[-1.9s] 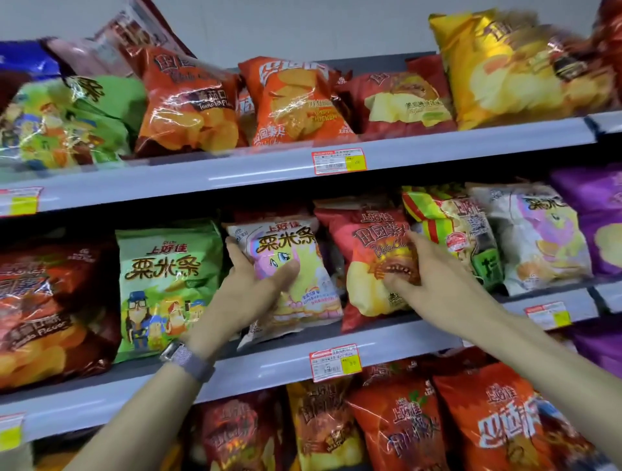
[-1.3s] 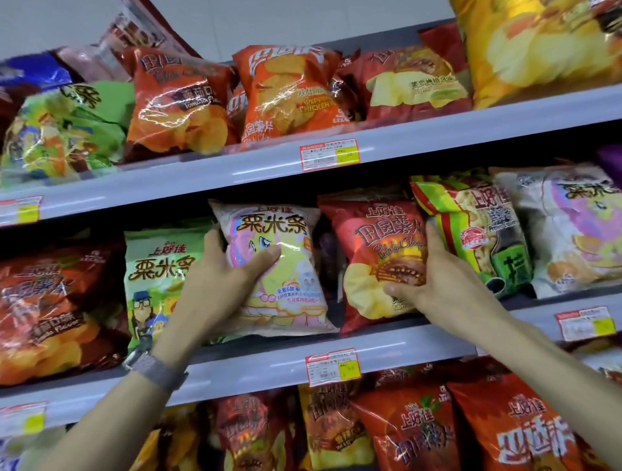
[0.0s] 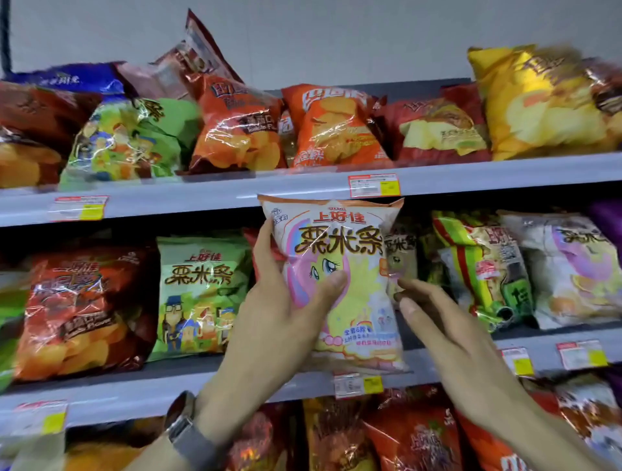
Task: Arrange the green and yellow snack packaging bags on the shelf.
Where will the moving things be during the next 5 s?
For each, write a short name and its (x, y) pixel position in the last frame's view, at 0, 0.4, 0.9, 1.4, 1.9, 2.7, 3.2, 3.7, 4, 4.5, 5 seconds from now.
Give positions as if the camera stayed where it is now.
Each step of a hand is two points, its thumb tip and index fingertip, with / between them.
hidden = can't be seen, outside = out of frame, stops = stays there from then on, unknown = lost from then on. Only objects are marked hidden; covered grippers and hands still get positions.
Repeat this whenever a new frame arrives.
white pony corn stick bag: (338, 284) (459, 255) (451, 266) (446, 267) (462, 266) (555, 250) stops
green prawn cracker bag: (486, 272) (486, 272) (486, 272) (486, 272) (486, 272) (486, 272) (482, 272) (528, 255) (516, 276) (479, 292) (550, 292)
white pony corn stick bag: (569, 269) (569, 269) (569, 269) (569, 269) (569, 269) (572, 268) (572, 260) outside (602, 258) (512, 259) (542, 269)
left hand: (342, 274)/(273, 214) (431, 255)/(391, 212) (414, 263)/(374, 230) (400, 271)/(357, 231) (401, 294)/(381, 257) (495, 279)/(478, 264) (503, 247)/(455, 256) (537, 221)/(498, 227) (526, 238)/(484, 241) (504, 252)/(422, 252) (578, 249)/(487, 250)
right hand: (407, 301)/(395, 276) (452, 303)/(457, 255) (442, 325)/(445, 268) (448, 330)/(449, 272) (450, 329)/(447, 273) (607, 256)/(610, 226) (605, 254)/(580, 248) outside (619, 244)/(609, 239) (502, 242)/(520, 243) (553, 241)/(532, 247)

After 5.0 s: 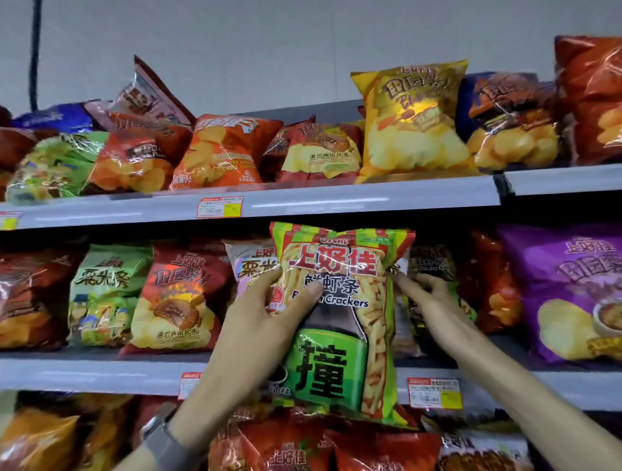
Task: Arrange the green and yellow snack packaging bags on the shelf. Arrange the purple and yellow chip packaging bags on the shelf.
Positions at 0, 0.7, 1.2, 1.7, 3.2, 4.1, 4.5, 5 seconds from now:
green prawn cracker bag: (335, 320) (468, 281) (460, 291) (448, 293) stops
purple potato chip bag: (573, 293) (573, 293) (573, 293) (573, 293) (538, 284) (486, 317) (597, 338) outside
orange tomato chip bag: outside outside outside outside outside (569, 287) (535, 290) (535, 290)
left hand: (320, 279)/(302, 274) (476, 254)/(440, 257) (462, 291)/(427, 262) (479, 343)/(469, 318) (617, 265)/(566, 245) (548, 297)/(488, 258) outside/(585, 265) outside
right hand: (396, 269)/(410, 273) (500, 312)/(530, 263) (502, 334)/(515, 284) (554, 350)/(541, 313) outside (571, 298)/outside outside outside

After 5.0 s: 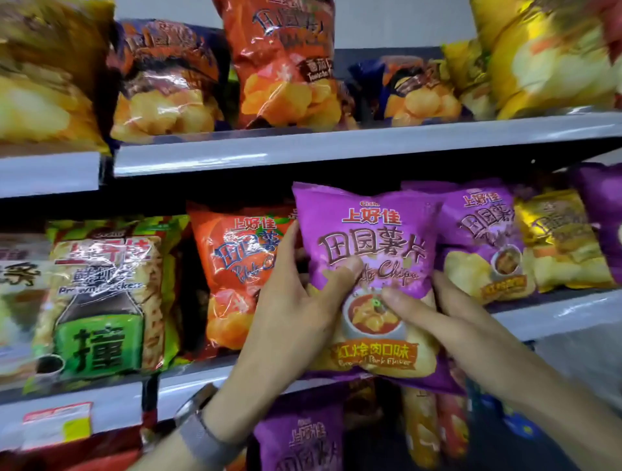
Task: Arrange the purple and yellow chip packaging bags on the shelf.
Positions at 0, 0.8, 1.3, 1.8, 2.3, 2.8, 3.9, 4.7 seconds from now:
purple potato chip bag: (372, 284) (358, 261) (355, 259) (361, 257) stops
yellow honey butter chip bag: (562, 241) (562, 241) (562, 241) (562, 241) (562, 241) (562, 241) outside outside
purple potato chip bag: (603, 209) (603, 209) (603, 209) (603, 209) (603, 209) (603, 209) outside (588, 211)
left hand: (361, 261)/(323, 219) (359, 268)/(319, 223) (352, 290)/(321, 241) (373, 301)/(350, 293) (445, 304)/(415, 293) outside/(580, 223) outside/(585, 210) outside
right hand: (385, 296)/(380, 259) (384, 269)/(383, 246) (380, 272)/(379, 260) (396, 295)/(393, 252) (514, 301)/(485, 247) outside outside (619, 243)/(577, 227)

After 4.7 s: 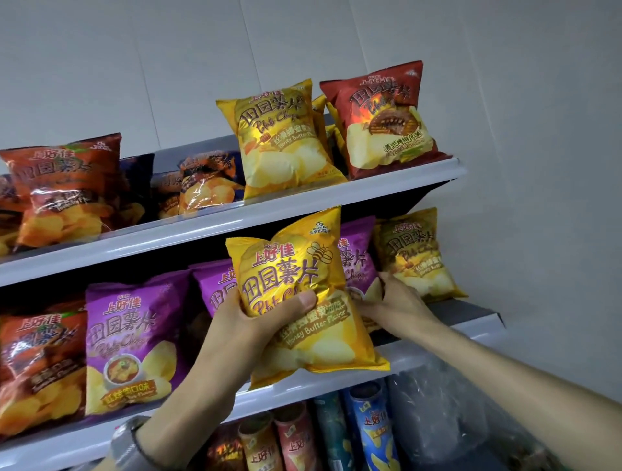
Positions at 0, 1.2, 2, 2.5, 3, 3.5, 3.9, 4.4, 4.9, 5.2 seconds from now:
yellow honey butter chip bag: (303, 299) (434, 263) (429, 273) (386, 292) stops
purple potato chip bag: (358, 267) (342, 287) stops
orange tomato chip bag: (68, 191) (68, 191) (68, 191) (68, 191) (68, 191) (68, 191) (68, 191) (76, 194) (84, 191) (0, 133)
blue barbecue chip bag: (209, 182) (209, 182) (209, 182) (209, 182) (209, 182) (209, 182) (209, 182) (208, 182) (202, 180) (154, 168)
left hand: (313, 311)/(292, 287) (470, 294)/(451, 284) (449, 303)/(436, 299) (424, 312)/(421, 298) (302, 241)/(306, 229) (175, 180)/(171, 169) (123, 183)/(119, 170) (75, 186)/(4, 180) (75, 185)/(20, 171) outside
right hand: (342, 305)/(366, 280) (449, 289)/(452, 266) (456, 291)/(457, 270) (467, 289)/(468, 269) (330, 240)/(333, 216) (256, 177)/(255, 148) (179, 197)/(195, 186) (173, 199)/(221, 153) (181, 200)/(226, 157) (142, 187)/(176, 124)

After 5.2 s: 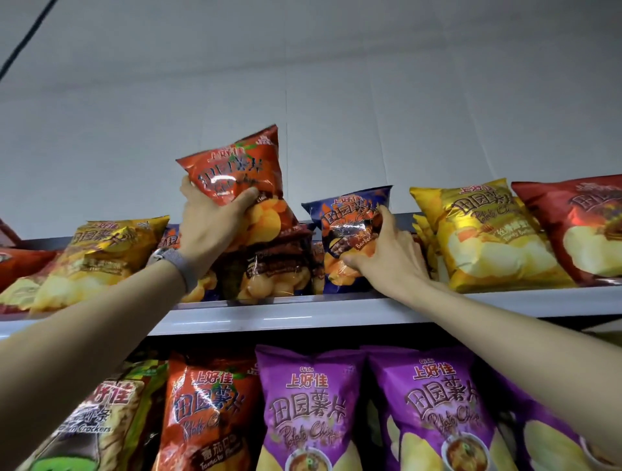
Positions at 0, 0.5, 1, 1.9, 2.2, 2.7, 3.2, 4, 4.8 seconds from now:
orange tomato chip bag: (241, 191) (224, 139) (377, 192) (395, 257) stops
blue barbecue chip bag: (350, 238) (274, 248) stops
yellow honey butter chip bag: (489, 236) (489, 236) (489, 236) (489, 236) (489, 236) (489, 236) (494, 234) (455, 164) (592, 147)
dark red steak chip bag: (581, 230) (581, 230) (581, 230) (581, 230) (581, 230) (581, 230) (583, 229) (484, 238) (480, 236)
left hand: (255, 187)/(199, 172) (245, 134)/(172, 112) (387, 185)/(334, 161) (411, 251)/(362, 239) (399, 272)/(367, 243) (443, 239)/(411, 223) (541, 221)/(448, 227) (496, 164)/(392, 150) (607, 151)/(543, 135)
right hand: (343, 255)/(387, 203) (252, 266)/(300, 218) (353, 290)/(369, 292) (401, 289)/(418, 299) (397, 282)/(396, 291) (494, 222)/(485, 208) (587, 234)/outside (485, 237)/(521, 219) (574, 203)/(614, 170)

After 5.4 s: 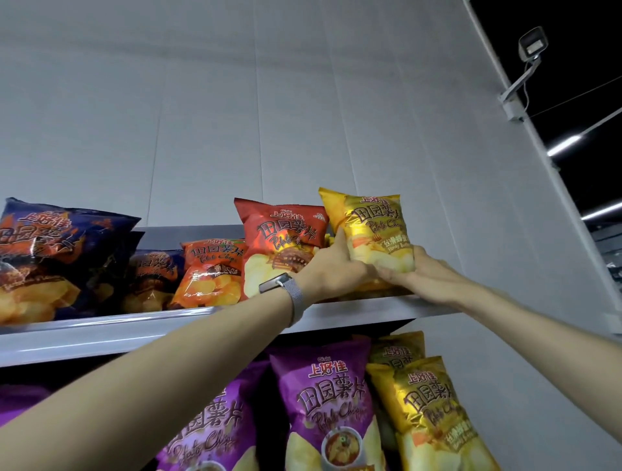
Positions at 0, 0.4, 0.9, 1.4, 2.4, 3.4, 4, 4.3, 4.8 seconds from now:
blue barbecue chip bag: (56, 262) (56, 262) (56, 262) (56, 262) (43, 265) (48, 267) (26, 269) stops
yellow honey butter chip bag: (371, 238) (373, 242) (373, 237) (368, 238) (226, 197) hidden hidden hidden hidden
left hand: (377, 267)/(352, 232) (376, 268)/(352, 246) (379, 268)/(347, 244) (370, 284)/(350, 280) outside outside outside outside outside
right hand: (371, 267)/(398, 251) (383, 257)/(413, 258) (384, 269)/(416, 262) (387, 266)/(418, 262) (16, 261)/(46, 253) outside outside outside outside

